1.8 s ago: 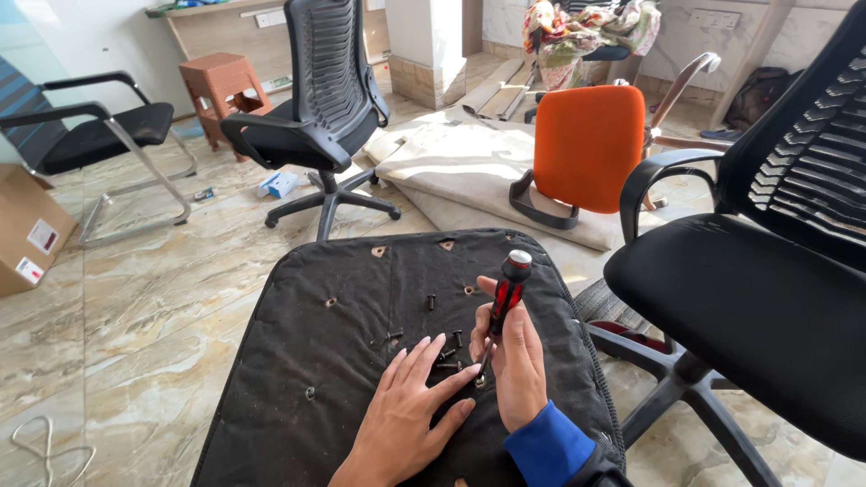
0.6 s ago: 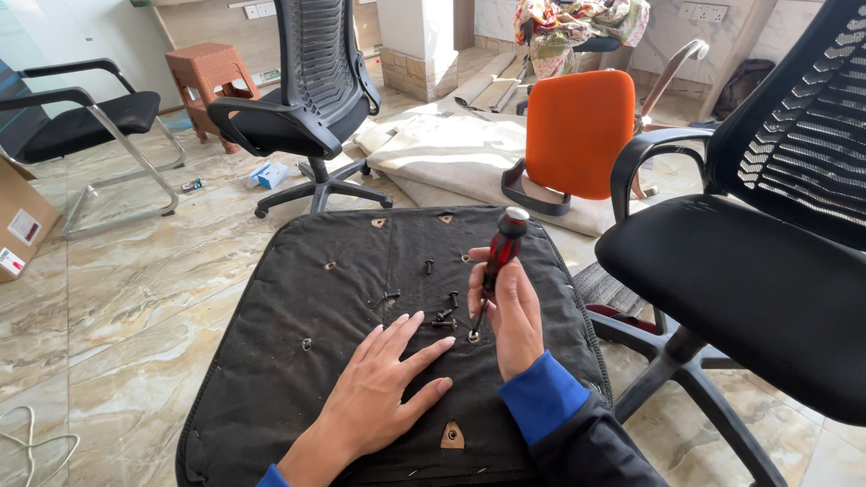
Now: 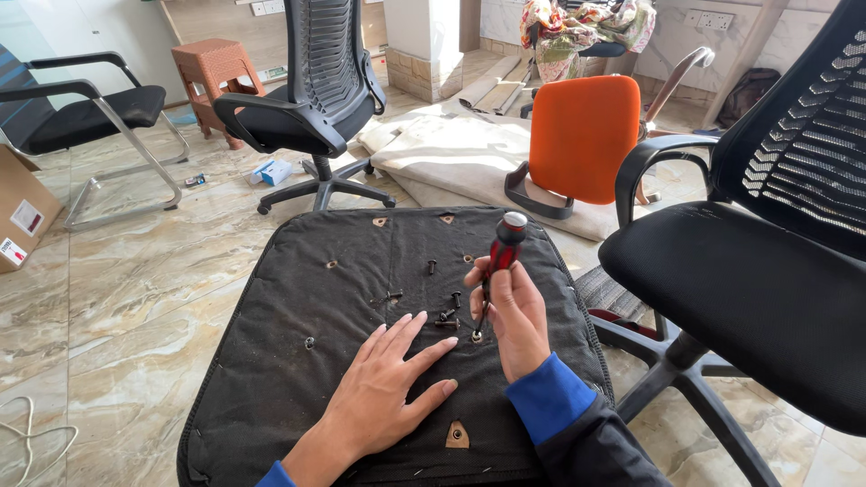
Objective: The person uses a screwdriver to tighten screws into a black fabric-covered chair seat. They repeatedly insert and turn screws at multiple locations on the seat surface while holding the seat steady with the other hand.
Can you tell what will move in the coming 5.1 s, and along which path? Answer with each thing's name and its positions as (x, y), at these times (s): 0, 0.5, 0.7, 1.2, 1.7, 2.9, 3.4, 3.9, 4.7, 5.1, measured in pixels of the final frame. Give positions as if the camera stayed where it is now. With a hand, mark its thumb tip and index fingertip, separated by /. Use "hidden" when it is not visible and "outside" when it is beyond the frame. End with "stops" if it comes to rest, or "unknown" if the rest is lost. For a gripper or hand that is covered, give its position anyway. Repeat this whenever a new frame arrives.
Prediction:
right hand: (506, 273)/(480, 265) (504, 274)/(479, 264) (518, 270)/(478, 256) (518, 274)/(476, 257) (515, 275)/(473, 264) (493, 279)/(469, 272) (488, 277)/(471, 267) (499, 269)/(478, 265) (513, 272)/(472, 266) (514, 272)/(473, 261)

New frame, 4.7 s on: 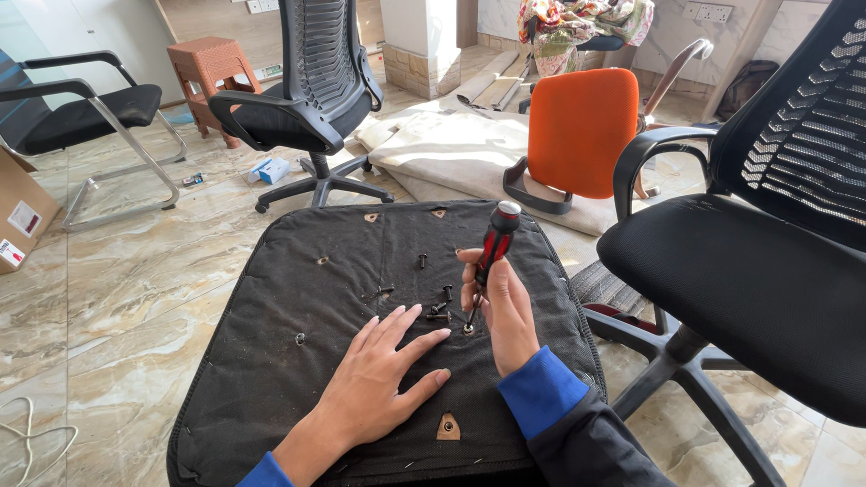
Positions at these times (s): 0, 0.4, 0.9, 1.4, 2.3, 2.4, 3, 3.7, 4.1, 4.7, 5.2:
right hand: (504, 264)/(464, 258) (504, 263)/(464, 254) (517, 258)/(469, 249) (513, 260)/(469, 253) (516, 263)/(474, 247) (515, 263)/(470, 250) (496, 269)/(473, 261) (491, 266)/(473, 258) (503, 263)/(476, 247) (503, 268)/(477, 248) (467, 279)/(464, 272)

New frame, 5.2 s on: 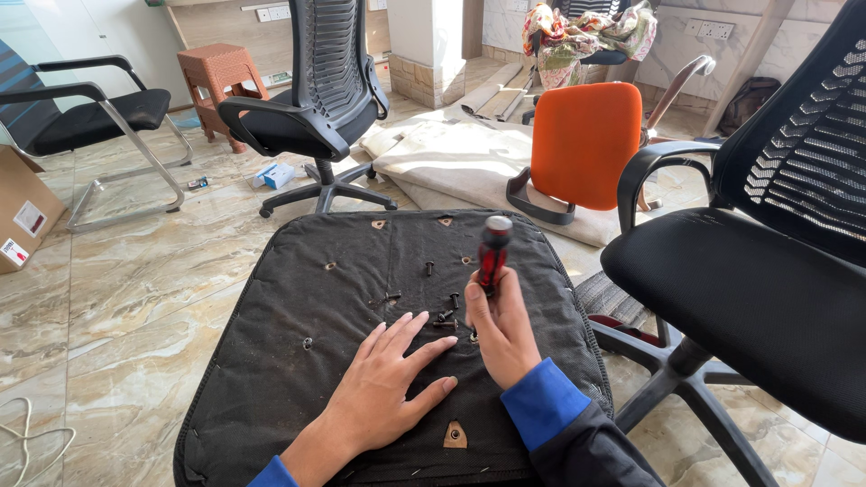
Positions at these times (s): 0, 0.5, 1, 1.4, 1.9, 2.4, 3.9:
red and black screwdriver: (490, 265) (494, 257) (501, 251) (517, 260) (509, 255) (502, 251) (526, 268)
right hand: (473, 286)/(470, 280) (481, 284)/(473, 278) (499, 274)/(477, 265) (499, 272)/(484, 263) (490, 278)/(487, 269) (490, 279)/(483, 268) (493, 318)/(497, 284)

